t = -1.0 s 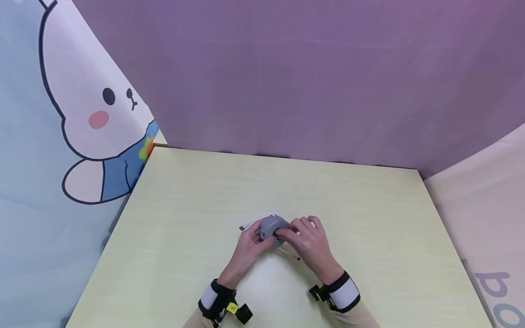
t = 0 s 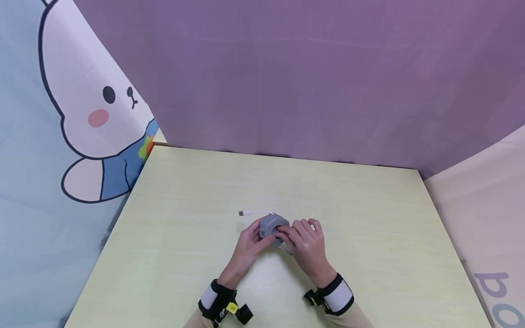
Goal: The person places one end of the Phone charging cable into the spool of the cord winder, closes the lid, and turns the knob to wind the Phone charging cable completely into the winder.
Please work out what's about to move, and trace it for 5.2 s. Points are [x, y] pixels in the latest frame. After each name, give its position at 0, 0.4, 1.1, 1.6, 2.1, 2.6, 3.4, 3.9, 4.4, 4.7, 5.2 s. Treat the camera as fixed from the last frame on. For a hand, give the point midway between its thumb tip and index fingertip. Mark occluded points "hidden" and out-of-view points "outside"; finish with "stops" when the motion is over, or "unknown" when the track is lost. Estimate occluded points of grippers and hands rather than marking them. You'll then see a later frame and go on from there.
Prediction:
gray cord winder: [274, 228] [273, 228] [273, 228] [274, 227] [273, 226] [273, 225] [272, 223] [272, 223] [266, 224] [263, 220] [257, 215]
white phone charging cable: [269, 219] [270, 219] [270, 218] [271, 217] [269, 216] [269, 213] [268, 211] [269, 211] [261, 208] [257, 204] [252, 198]
left hand: [272, 227] [271, 226] [271, 225] [271, 225] [270, 225] [271, 223] [270, 222] [271, 222] [264, 220] [261, 216] [255, 211]

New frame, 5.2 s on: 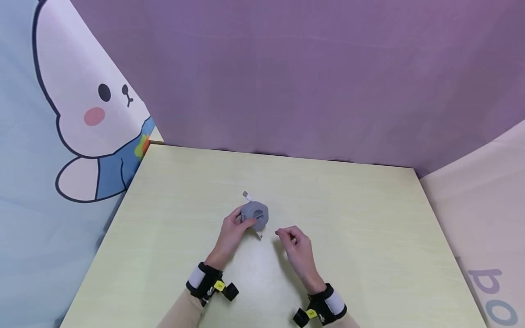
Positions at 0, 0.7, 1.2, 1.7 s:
gray cord winder: [254, 216] [250, 207] stops
white phone charging cable: [249, 199] [250, 191] [258, 190] [261, 193]
left hand: [252, 211] [244, 202] [245, 198] [246, 196]

